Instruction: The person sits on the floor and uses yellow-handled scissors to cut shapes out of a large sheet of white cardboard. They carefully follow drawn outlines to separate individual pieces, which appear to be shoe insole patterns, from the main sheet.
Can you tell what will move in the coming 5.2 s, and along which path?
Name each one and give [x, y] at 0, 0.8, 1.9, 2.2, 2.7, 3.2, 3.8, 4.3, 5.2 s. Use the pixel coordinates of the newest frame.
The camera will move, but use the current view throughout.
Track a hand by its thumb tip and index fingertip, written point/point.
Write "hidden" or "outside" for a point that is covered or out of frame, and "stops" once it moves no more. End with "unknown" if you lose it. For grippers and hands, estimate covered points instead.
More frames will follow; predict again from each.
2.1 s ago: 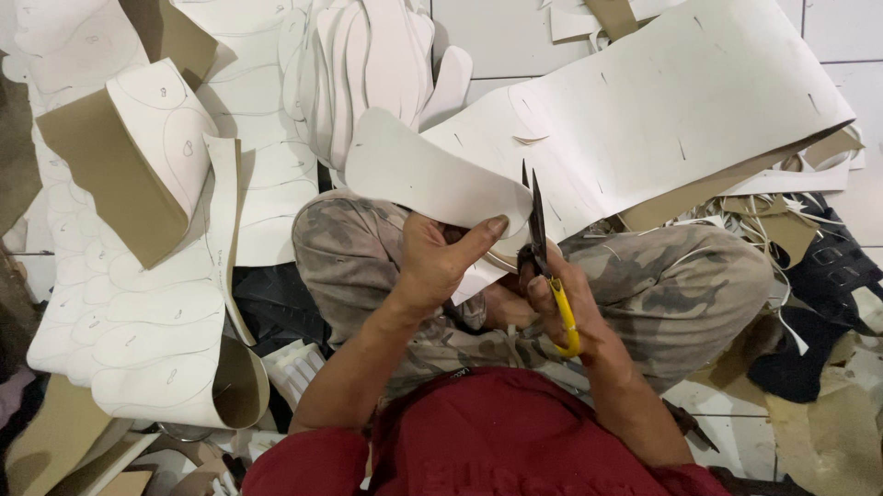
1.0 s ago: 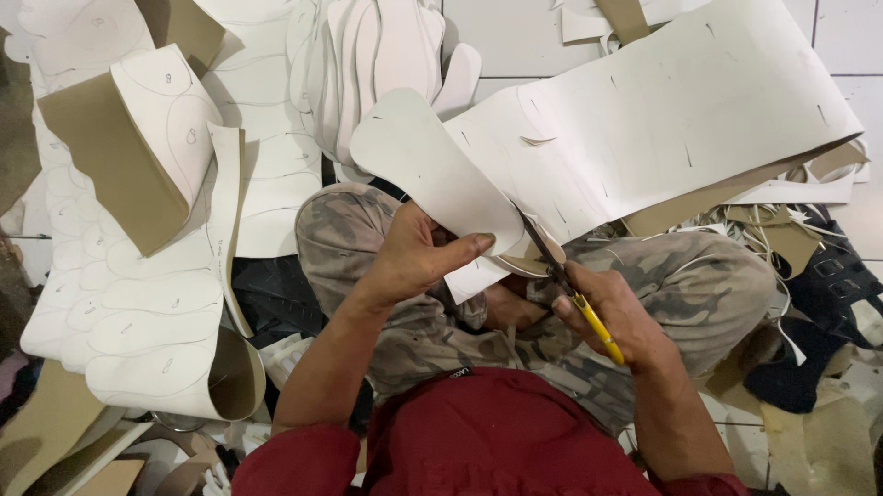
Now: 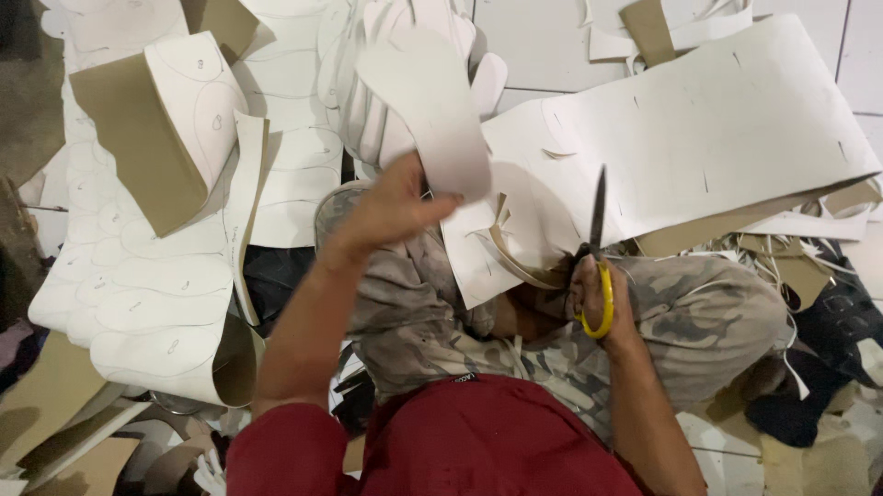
yellow-handled scissors: [595, 259] [588, 248] [628, 276] [582, 273] [540, 321] [551, 309] [559, 299] [554, 291] [548, 290]
large white cardboard sheet: [669, 149] [669, 149] [681, 153] [660, 158] [657, 135] [657, 141] [667, 150] [666, 156] [665, 159]
white cardboard insole: [433, 110] [392, 65] stops
left hand: [464, 206]/[472, 166] [454, 198]/[432, 163] [521, 192]/[528, 164] [490, 213]/[490, 160] [509, 165]/[507, 96] [516, 182]/[512, 116] [531, 206]/[528, 136] [521, 230]/[531, 169] [499, 210]/[496, 138]
right hand: [589, 263]/[571, 286] [588, 244]/[564, 270] [622, 264]/[603, 276] [564, 277]/[561, 286] [535, 338]/[519, 327] [541, 314]/[537, 332] [553, 302]/[536, 332] [558, 297]/[542, 328] [540, 290]/[529, 316]

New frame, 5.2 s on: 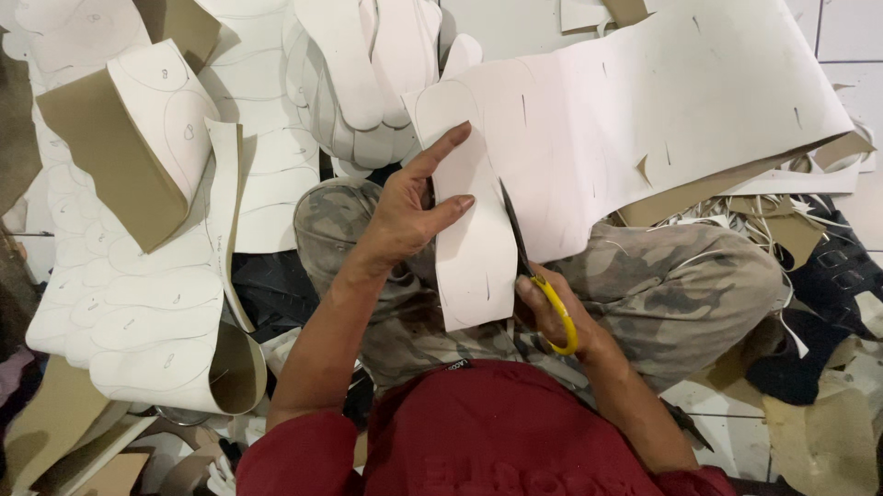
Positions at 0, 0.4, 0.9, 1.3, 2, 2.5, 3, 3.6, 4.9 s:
yellow-handled scissors: [530, 273] [527, 279] [539, 292] [540, 296] [506, 242] [550, 234] [529, 284] [529, 279] [530, 278]
white cardboard insole: hidden hidden [476, 249] [481, 254] [467, 254] [461, 174] [400, 140] [400, 137] [435, 143]
left hand: [467, 196]/[456, 122] [462, 182]/[447, 112] [465, 195]/[454, 128] [469, 206]/[462, 150] [458, 221]/[455, 174] [481, 235]/[468, 167] [449, 184]/[414, 127] [458, 193]/[425, 139] [470, 210]/[452, 142]
right hand: [521, 273]/[513, 301] [513, 301]/[501, 287] [510, 281]/[494, 280] [524, 323]/[493, 267] [489, 284]/[467, 234] [500, 270]/[498, 255] [520, 288]/[491, 268] [525, 286]/[515, 303] [514, 286]/[509, 278]

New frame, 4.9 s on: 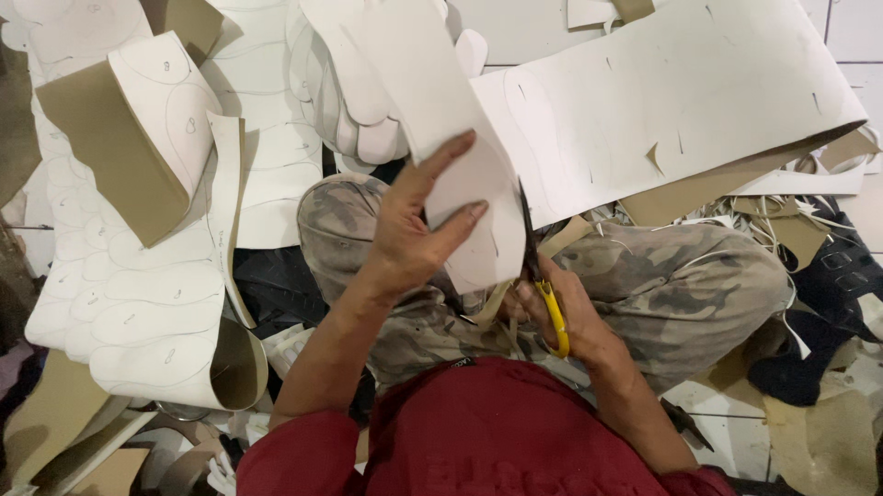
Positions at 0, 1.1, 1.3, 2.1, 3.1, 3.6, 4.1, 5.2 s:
yellow-handled scissors: [538, 276] [540, 286] [546, 282] [554, 303] [548, 256] [545, 253] [555, 245] [566, 263]
white cardboard insole: [448, 138] [456, 169] [477, 189] [481, 206] [508, 244] [497, 233] [505, 236] [472, 242]
left hand: [481, 206]/[466, 137] [468, 186]/[460, 117] [487, 207]/[482, 135] [488, 197]/[476, 124] [510, 222]/[508, 177] [506, 217]/[500, 171] [512, 233]/[514, 183] [481, 242]/[500, 195]
right hand: [522, 284]/[516, 276] [521, 298]/[521, 300] [529, 288]/[514, 261] [522, 297]/[515, 271] [511, 280]/[510, 223] [532, 258]/[517, 261] [542, 260]/[523, 258] [557, 275]/[563, 283]

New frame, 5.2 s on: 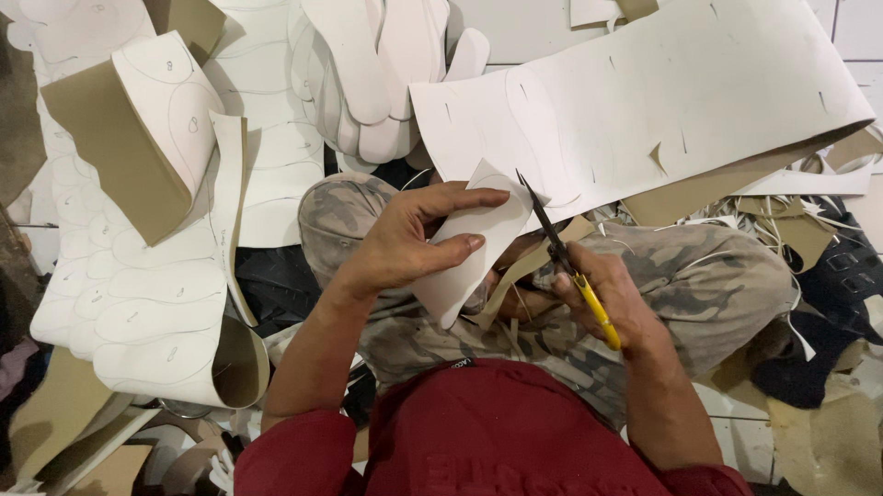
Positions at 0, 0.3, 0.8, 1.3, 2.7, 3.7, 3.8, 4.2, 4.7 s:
yellow-handled scissors: [567, 263] [572, 267] [604, 240] [599, 224] [570, 261] [560, 276] [561, 271] stops
white cardboard insole: [472, 242] [466, 245] [477, 109] [520, 181] [489, 144] [470, 98] [484, 107] [490, 124] [505, 127]
left hand: [480, 242]/[499, 194] [474, 244]/[498, 200] [410, 149]/[376, 124] [545, 225]/[544, 179] [551, 205]/[533, 147] [510, 191]/[506, 126] [518, 199]/[517, 131] [521, 205]/[517, 134] [512, 192]/[508, 123]
right hand: [558, 275]/[564, 283] [566, 277]/[574, 286] [592, 246]/[570, 262] [574, 238]/[558, 249] [561, 268]/[546, 280] [550, 289]/[547, 291] [546, 286]/[545, 278] [556, 278]/[549, 285] [550, 283]/[530, 260]

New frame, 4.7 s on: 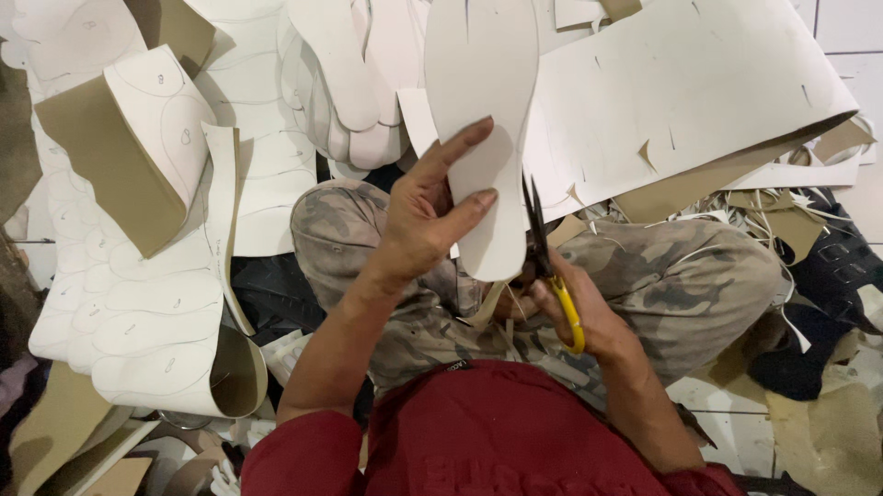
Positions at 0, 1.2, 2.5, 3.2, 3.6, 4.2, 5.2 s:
yellow-handled scissors: [548, 267] [563, 287] [554, 258] [561, 252] stops
white cardboard insole: [483, 131] [493, 167] [503, 191] [511, 205] [510, 211] [503, 239] [489, 248]
left hand: [493, 195]/[486, 127] [500, 203]/[499, 131] [502, 207]/[508, 164] [509, 213]/[509, 160] [508, 218]/[504, 158] [517, 226]/[520, 177] [505, 237]/[525, 193]
right hand: [538, 283]/[519, 261] [545, 296]/[519, 257] [545, 261]/[520, 255] [548, 260]/[523, 229] [553, 256]/[538, 267] [546, 259]/[524, 233] [553, 258]/[545, 267]

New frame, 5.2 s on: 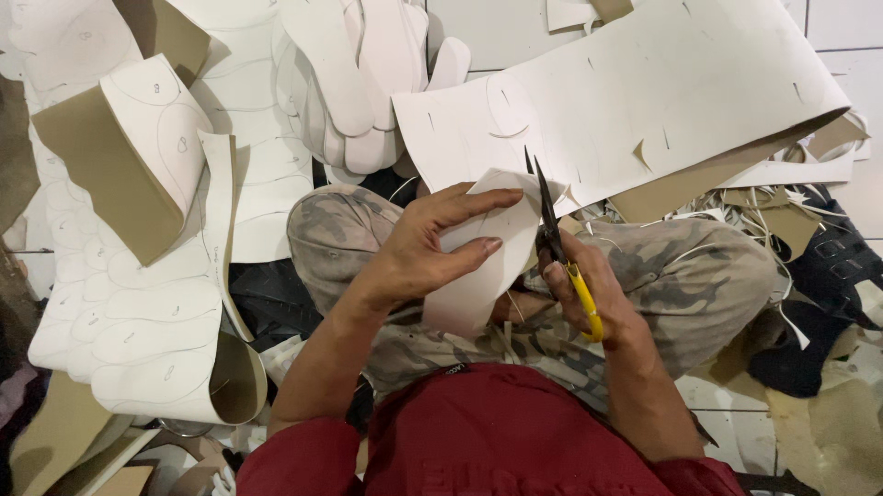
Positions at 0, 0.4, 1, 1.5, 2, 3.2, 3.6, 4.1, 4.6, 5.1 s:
yellow-handled scissors: [559, 249] [563, 258] [585, 250] [553, 250] [544, 244] [556, 256] [577, 234] [578, 227] [568, 224] [561, 243]
large white cardboard sheet: [631, 107] [631, 107] [631, 107] [631, 107] [631, 107] [631, 107] [631, 107] [631, 107] [602, 118] [607, 121]
white cardboard insole: [483, 251] [470, 252] [445, 230] [452, 159] [434, 168] [425, 153] [448, 136] [349, 57] stops
left hand: [499, 239]/[517, 195] [485, 242]/[511, 200] [466, 211]/[462, 160] [482, 198]/[462, 149] [516, 206]/[492, 159] [498, 215]/[490, 172] [481, 218]/[459, 164] [338, 138]/[284, 105] [441, 222]/[421, 168] [454, 224]/[451, 186]
right hand: [548, 258]/[540, 268] [552, 268]/[551, 275] [576, 266]/[582, 277] [542, 268]/[533, 278] [522, 266]/[514, 232] [549, 270]/[542, 280] [566, 244]/[562, 262] [575, 226]/[557, 256] [550, 227]/[549, 247] [536, 256]/[542, 268]

